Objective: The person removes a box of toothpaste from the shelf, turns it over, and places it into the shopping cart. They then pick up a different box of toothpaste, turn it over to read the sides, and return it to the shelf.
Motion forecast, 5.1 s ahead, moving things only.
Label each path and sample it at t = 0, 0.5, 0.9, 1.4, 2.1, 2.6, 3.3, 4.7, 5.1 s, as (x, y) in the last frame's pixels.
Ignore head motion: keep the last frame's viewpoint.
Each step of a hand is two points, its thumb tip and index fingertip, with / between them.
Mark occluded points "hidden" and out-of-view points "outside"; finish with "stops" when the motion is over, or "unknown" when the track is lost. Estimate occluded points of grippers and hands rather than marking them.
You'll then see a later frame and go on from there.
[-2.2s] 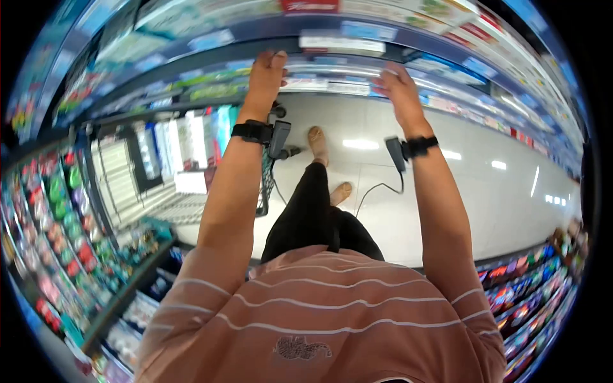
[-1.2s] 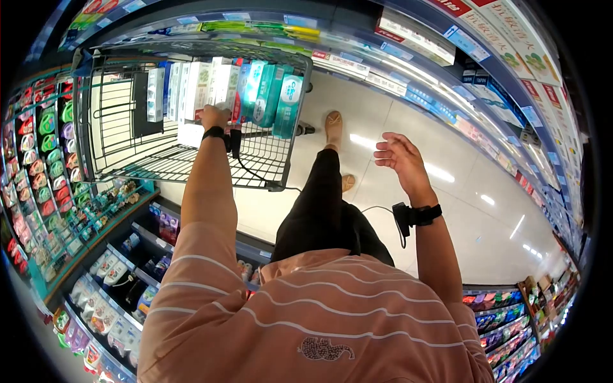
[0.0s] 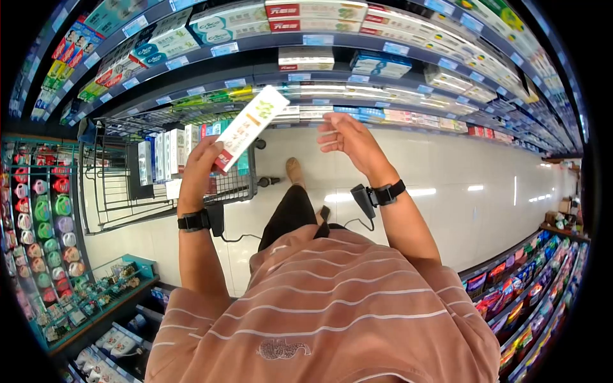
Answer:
white toothpaste box with red end and green leaves: (249, 128) (345, 168) (367, 161) (356, 161) (351, 165) (355, 160) (351, 150) (328, 113) (311, 74)
left hand: (218, 144)/(226, 141) (282, 147)/(292, 139) (285, 136)/(294, 119) (276, 129)/(288, 116) (284, 105)/(297, 97) (296, 105)/(303, 118) (301, 106)/(301, 114) (295, 114)/(292, 112) (281, 75)/(279, 75)
right hand: (337, 117)/(325, 118) (390, 146)/(376, 128) (408, 153)/(392, 139) (399, 159)/(386, 146) (383, 173)/(368, 166) (393, 161)/(363, 163) (388, 151)/(351, 167) (356, 108)/(350, 107) (335, 83)/(336, 79)

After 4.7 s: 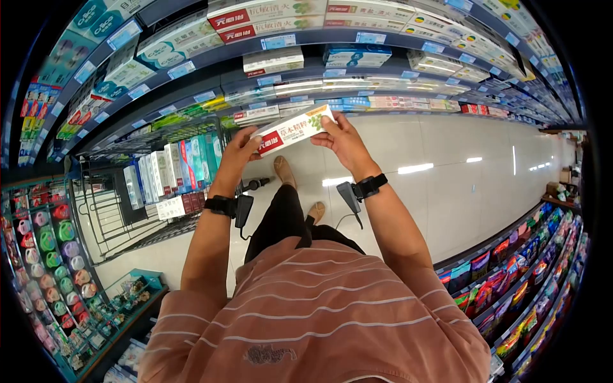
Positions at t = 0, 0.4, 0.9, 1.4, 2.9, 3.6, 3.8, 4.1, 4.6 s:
white toothpaste box with red end and green leaves: (292, 130) (274, 86) (274, 67) (273, 64) stops
white toothpaste box with red end and green leaves: (162, 172) (162, 172) (162, 172) (162, 172) (163, 169) (160, 168) (161, 168) (162, 168) (174, 156)
left hand: (259, 135)/(258, 129) (243, 88)/(242, 86) (247, 73)/(241, 70) (246, 68)/(248, 68) (166, 181)/(159, 183) (166, 178)/(158, 182) (167, 178)/(160, 180) (169, 176)/(164, 179) (172, 162)/(180, 161)
right hand: (325, 117)/(322, 113) (302, 87)/(305, 80) (299, 72)/(303, 67) (293, 66)/(300, 62) (264, 119)/(263, 118) (267, 129)/(263, 131) (266, 133)/(263, 135) stops

